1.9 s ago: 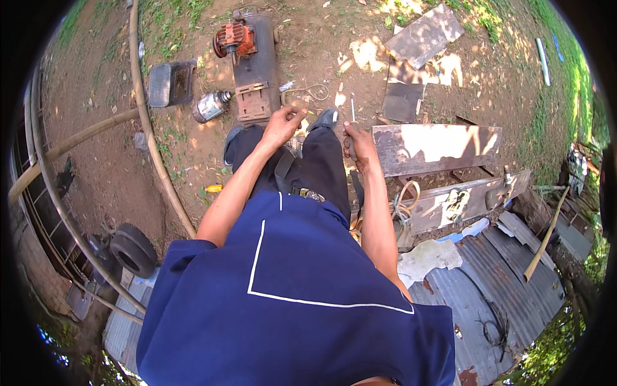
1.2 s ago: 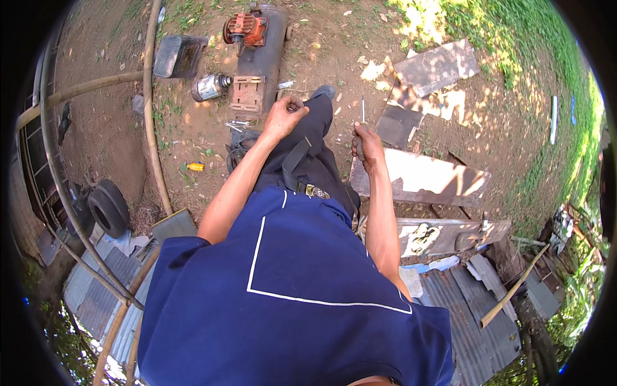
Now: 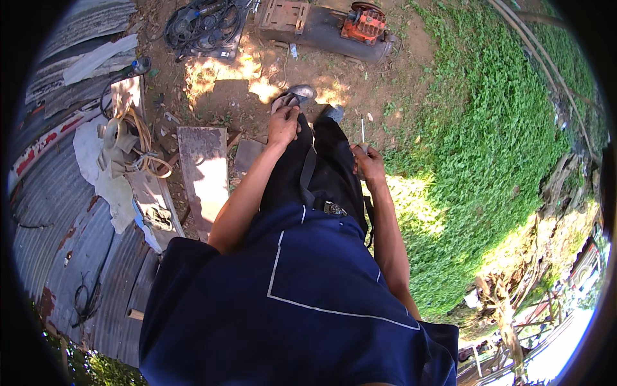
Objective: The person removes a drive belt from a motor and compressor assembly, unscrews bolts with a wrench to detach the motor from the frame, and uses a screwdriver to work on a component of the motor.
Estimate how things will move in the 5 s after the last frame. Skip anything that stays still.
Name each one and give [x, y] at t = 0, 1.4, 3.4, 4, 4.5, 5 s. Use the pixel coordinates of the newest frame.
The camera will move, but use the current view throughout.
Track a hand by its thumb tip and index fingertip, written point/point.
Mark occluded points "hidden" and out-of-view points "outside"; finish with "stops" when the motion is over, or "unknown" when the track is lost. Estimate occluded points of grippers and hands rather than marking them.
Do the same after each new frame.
screwdriver: [363, 143] [297, 84] hidden hidden hidden hidden
left hand: [298, 106]/[302, 116] [294, 82]/[294, 85] [247, 8]/[246, 2] stops
right hand: [353, 145]/[355, 153] [299, 95]/[298, 88] [284, 39]/[276, 41] [283, 40]/[275, 40] [283, 41]/[275, 38] [275, 52]/[274, 49]

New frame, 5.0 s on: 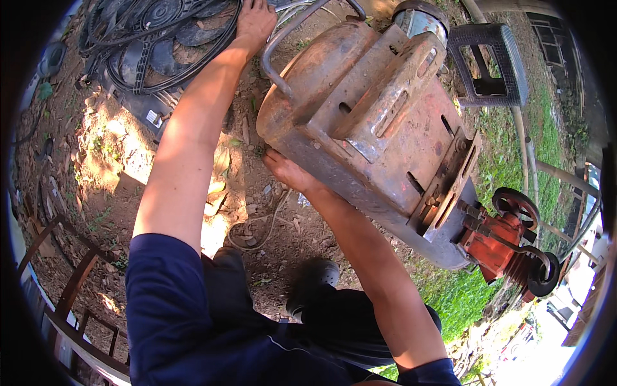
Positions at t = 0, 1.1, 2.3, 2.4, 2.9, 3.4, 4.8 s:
silver combination wrench: hidden hidden [309, 91] [307, 86] [339, 95] [358, 86] [325, 87]
left hand: [266, 16]/[266, 9] [201, 16]/[206, 5] [291, 111]/[281, 95] [295, 113]/[287, 98] [306, 124]/[309, 116] [307, 122]/[316, 114] [287, 98]/[301, 116]
right hand: [268, 164]/[266, 149] [261, 166]/[260, 156] [348, 191]/[350, 180] [343, 182]/[347, 170] [371, 194]/[373, 179] [385, 172]/[400, 169] [362, 240]/[343, 209]

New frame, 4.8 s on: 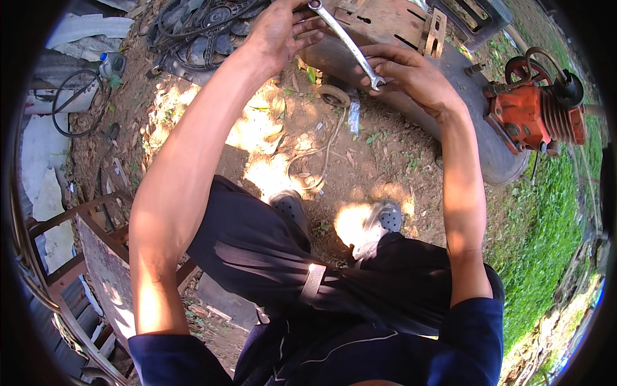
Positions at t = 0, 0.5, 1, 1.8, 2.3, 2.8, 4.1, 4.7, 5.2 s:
silver combination wrench: [346, 43] [308, 73] [289, 83] [294, 88] [296, 88] [295, 84] [293, 83] [303, 93] [297, 83]
left hand: outside/[314, 7] [295, 42]/[297, 51] [283, 47]/[278, 49] [305, 25]/[303, 19] [305, 29]/[296, 17] [306, 29]/[302, 30] [301, 28]/[296, 31] [308, 30]/[300, 27] [309, 34]/[304, 36]
right hand: [377, 69]/[357, 55] [321, 103]/[323, 97] [298, 97]/[300, 97] [327, 101]/[315, 95] [327, 99]/[315, 91] [326, 99]/[313, 92] [323, 94]/[310, 85] [317, 102]/[307, 90] [314, 94]/[311, 88]

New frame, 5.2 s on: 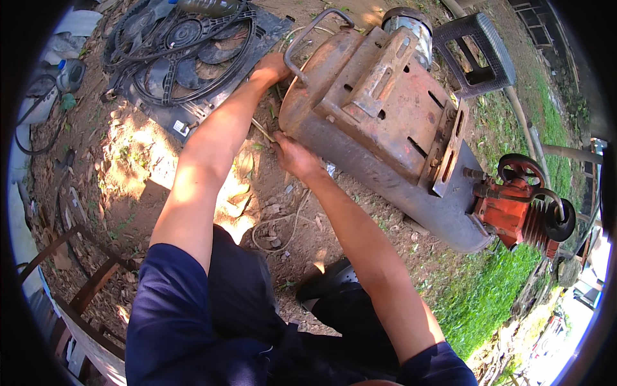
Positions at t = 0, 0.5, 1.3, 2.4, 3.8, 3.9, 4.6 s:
silver combination wrench: [264, 131] [257, 135] [242, 154] [195, 120] [174, 138] stops
long ring wrench: hidden [194, 134] [232, 173] [178, 177] [185, 172] [186, 171] [187, 154]
silver open-ended wrench: hidden hidden hidden [187, 173] [203, 129] [201, 130] [197, 129]
left hand: [284, 68]/[277, 67] [220, 90]/[211, 112] [236, 163]/[245, 169] [199, 168]/[214, 170] [195, 169]/[200, 165] [196, 171]/[197, 166] [206, 158]/[207, 150]
right hand: [282, 145]/[278, 137] [278, 147]/[278, 143] [248, 174]/[247, 166] [235, 128]/[248, 103] [209, 139]/[205, 128] [210, 139]/[205, 125] [197, 135]/[200, 136]

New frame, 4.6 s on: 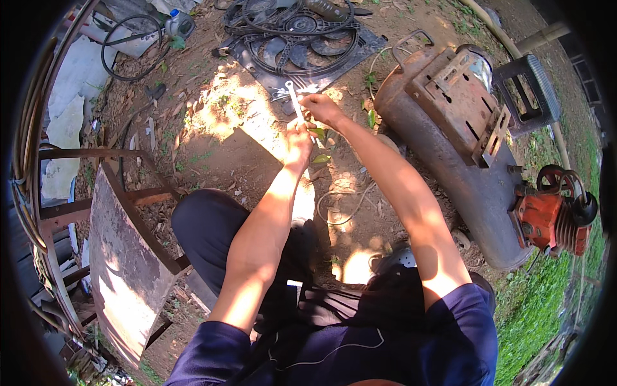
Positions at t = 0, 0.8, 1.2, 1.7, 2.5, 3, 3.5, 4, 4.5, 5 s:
long ring wrench: [296, 104] [461, 86] [428, 101] [433, 108] [429, 114] [432, 111] [434, 122] [434, 110] [438, 104] [435, 105]
left hand: [302, 121]/[304, 117] [373, 58]/[377, 63] [396, 80]/[395, 76] [395, 91]/[394, 84] [407, 95]/[406, 89] [414, 100]/[405, 89] [408, 97]/[406, 87] [410, 98]/[406, 88] [413, 100]/[409, 91] [415, 100]/[409, 91]
right hand: [301, 101]/[301, 104] [475, 110]/[474, 95] [445, 120]/[443, 107] [457, 131]/[453, 114] [446, 144]/[445, 125] [455, 135]/[458, 134] [440, 141]/[445, 131] [450, 128]/[455, 127] [462, 115]/[466, 115] [459, 122]/[466, 127]

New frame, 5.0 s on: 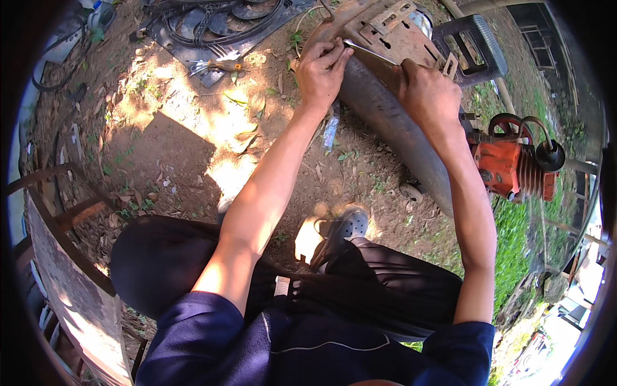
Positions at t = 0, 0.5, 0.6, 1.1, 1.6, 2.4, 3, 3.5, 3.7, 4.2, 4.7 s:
long ring wrench: [374, 54] [375, 52] [379, 52] [371, 40] [394, 37] [336, 33] [304, 35] [311, 35] [317, 37] [307, 37] [304, 10]
left hand: [350, 51]/[343, 43] [348, 50]/[342, 42] [351, 51]/[345, 44] [344, 48]/[335, 45] [352, 51]/[343, 48] [346, 51]/[330, 42] [257, 33]/[255, 34] [325, 42]/[323, 32] [334, 50]/[330, 38] [279, 10]/[265, 8] [318, 45]/[320, 40]
right hand: [402, 70]/[410, 76] [398, 65]/[410, 71] [405, 65]/[414, 70] [395, 38]/[405, 36] [413, 29]/[425, 31] outside [271, 44]/[273, 30] [268, 56]/[265, 38] [273, 59]/[272, 42] [270, 41]/[274, 32] [283, 6]/outside

